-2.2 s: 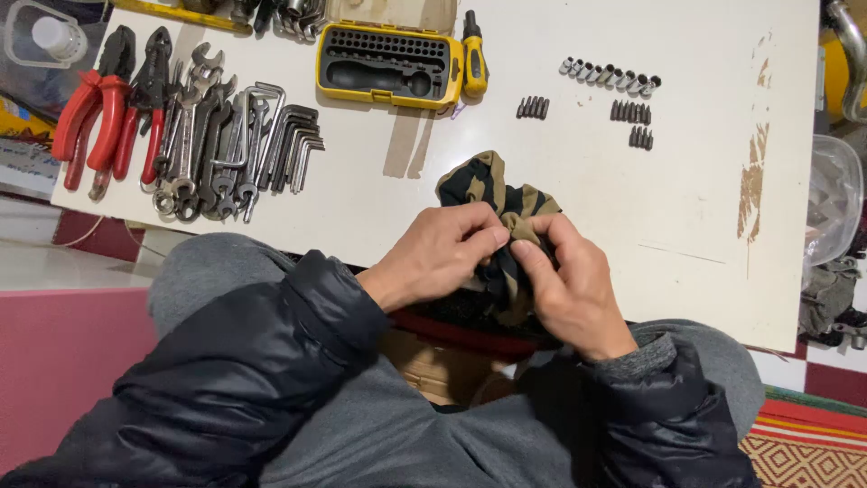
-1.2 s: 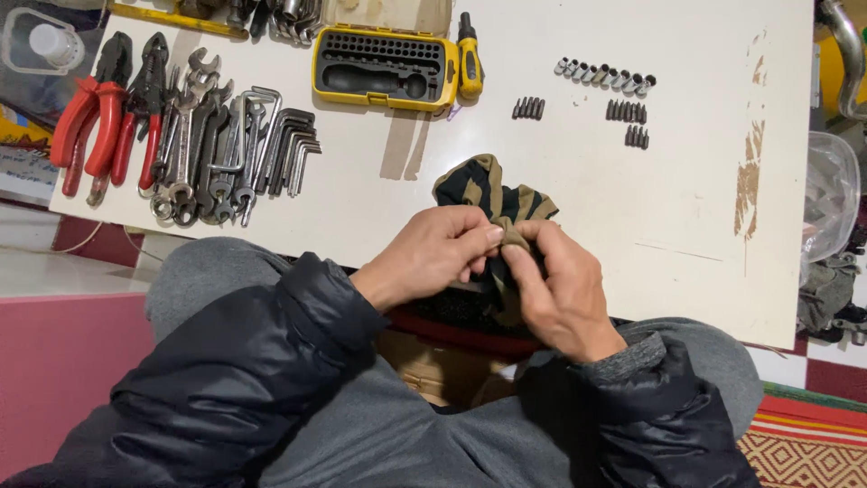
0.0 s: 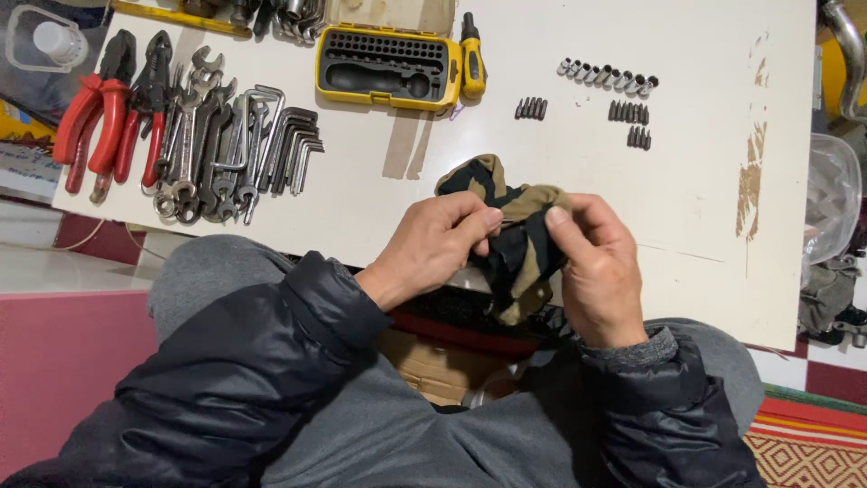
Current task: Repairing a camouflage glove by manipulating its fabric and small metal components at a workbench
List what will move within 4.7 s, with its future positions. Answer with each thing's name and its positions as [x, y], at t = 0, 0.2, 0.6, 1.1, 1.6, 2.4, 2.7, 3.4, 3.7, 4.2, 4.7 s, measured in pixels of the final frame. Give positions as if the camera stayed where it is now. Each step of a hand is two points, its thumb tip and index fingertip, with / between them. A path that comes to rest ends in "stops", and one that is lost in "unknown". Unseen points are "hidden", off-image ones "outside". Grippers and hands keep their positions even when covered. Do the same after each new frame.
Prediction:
left hand: [496, 209]/[495, 232] [493, 209]/[496, 240] [501, 225]/[500, 252] [503, 229]/[502, 254] [501, 230]/[501, 255] [499, 228]/[506, 247] [503, 236]/[509, 254] [499, 229]/[504, 252] stops
right hand: [553, 207]/[541, 202] [517, 228]/[509, 217] [531, 236]/[530, 218] [520, 241]/[522, 225] [519, 243]/[523, 227] [546, 217]/[553, 200] [519, 238]/[525, 220] [557, 215]/[563, 199] [519, 239]/[520, 220] [510, 239]/[510, 225] [514, 241]/[514, 224]

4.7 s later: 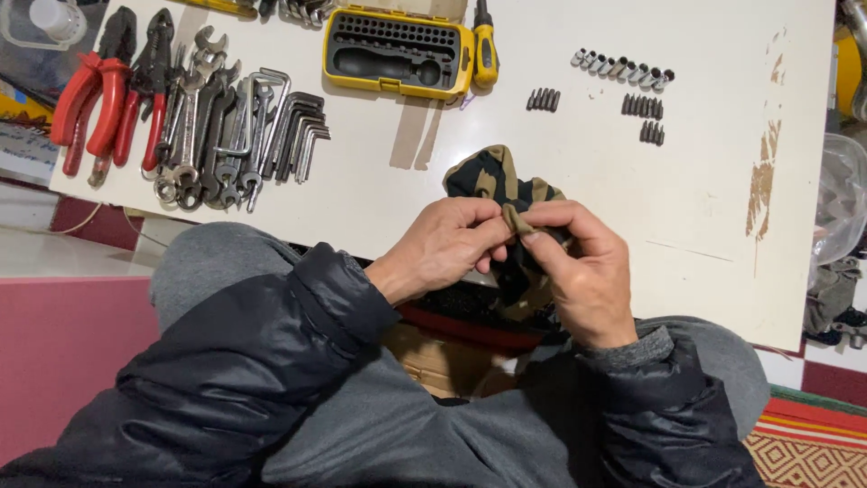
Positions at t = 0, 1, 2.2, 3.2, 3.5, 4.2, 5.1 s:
right hand: [524, 236]/[525, 218] [536, 232]/[539, 214] [547, 224]/[550, 203] [535, 234]/[537, 215] [526, 239]/[526, 222] [552, 223]/[557, 204] [529, 242]/[531, 220]

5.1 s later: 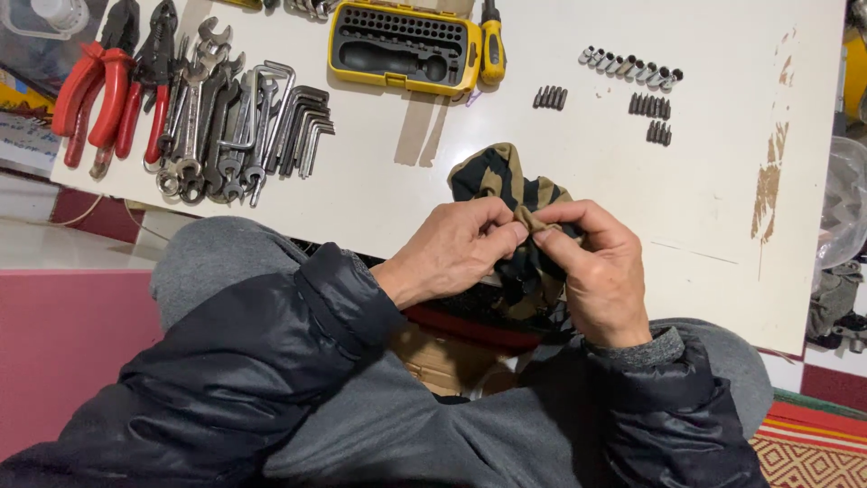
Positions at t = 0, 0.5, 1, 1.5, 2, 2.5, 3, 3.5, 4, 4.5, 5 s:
right hand: [535, 241]/[538, 219] [529, 237]/[526, 221] [527, 241]/[526, 224] [545, 229]/[548, 209] [551, 220]/[557, 195] [544, 224]/[550, 200] [539, 236]/[541, 212] [542, 225]/[543, 206] [549, 228]/[553, 207] [540, 238]/[538, 216] [543, 238]/[543, 218]

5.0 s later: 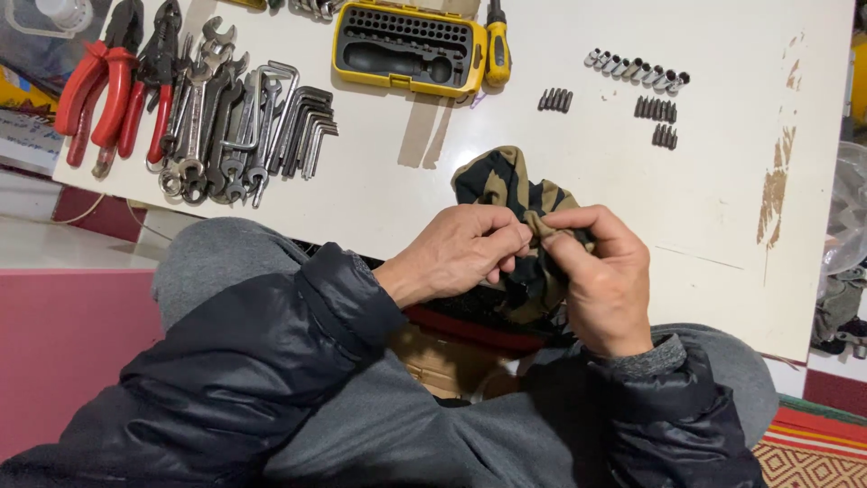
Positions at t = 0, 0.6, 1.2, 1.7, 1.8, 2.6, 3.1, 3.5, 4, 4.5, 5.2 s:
small metal screwdriver bits: hidden [537, 241] [527, 225] [524, 235] [523, 235] hidden hidden hidden hidden [534, 237] hidden
left hand: [523, 235]/[524, 255] [521, 233]/[523, 256] [514, 219]/[524, 230] [521, 217]/[528, 236] [527, 218]/[528, 238] [529, 243]/[525, 259] [522, 234]/[521, 245] [516, 234]/[518, 246] [517, 235]/[523, 249] [518, 240]/[524, 254] [522, 242]/[526, 259]
right hand: [548, 242]/[549, 222] [553, 233]/[558, 214] [563, 224]/[571, 203] [544, 232]/[549, 215] [557, 226]/[563, 207] [546, 240]/[555, 216] [527, 241]/[530, 225] [558, 226]/[562, 207] [554, 226]/[560, 205] [559, 225]/[557, 203] [530, 241]/[533, 221]

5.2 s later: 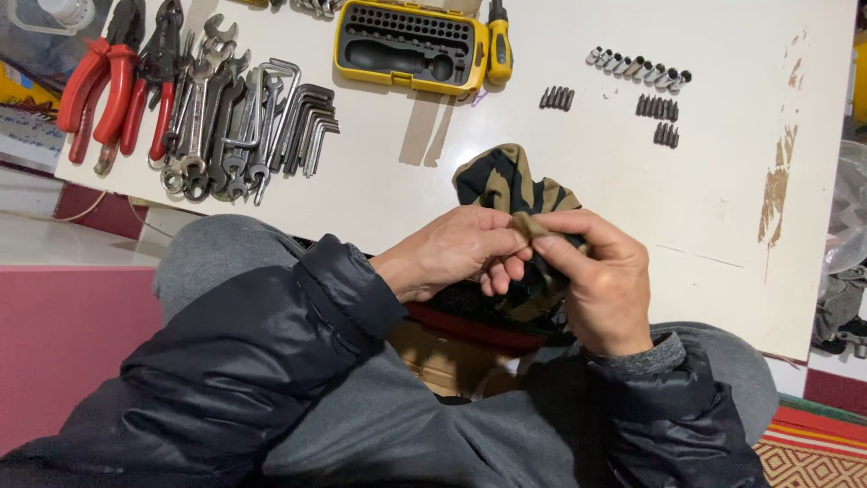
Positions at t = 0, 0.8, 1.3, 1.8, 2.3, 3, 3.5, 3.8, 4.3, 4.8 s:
right hand: [531, 239]/[534, 219] [529, 240]/[530, 222] [534, 240]/[535, 221] [543, 233]/[546, 212] [542, 233]/[542, 215] [559, 219]/[556, 198] [544, 226]/[541, 211] [549, 236]/[549, 216] [543, 230]/[541, 211] [535, 246]/[535, 232]

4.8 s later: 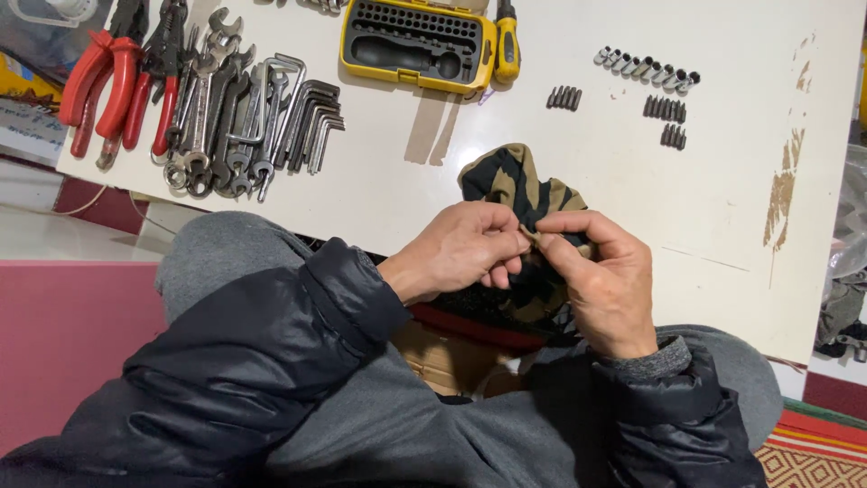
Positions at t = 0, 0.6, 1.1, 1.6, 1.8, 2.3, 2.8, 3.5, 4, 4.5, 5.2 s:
right hand: [541, 247]/[542, 233] [543, 234]/[544, 211] [548, 234]/[549, 216] [552, 227]/[557, 211] [573, 218]/[579, 200] [554, 224]/[557, 206] [554, 226]/[559, 209] [551, 230]/[552, 215] [556, 230]/[561, 216] [557, 225]/[561, 210] [551, 230]/[559, 206]

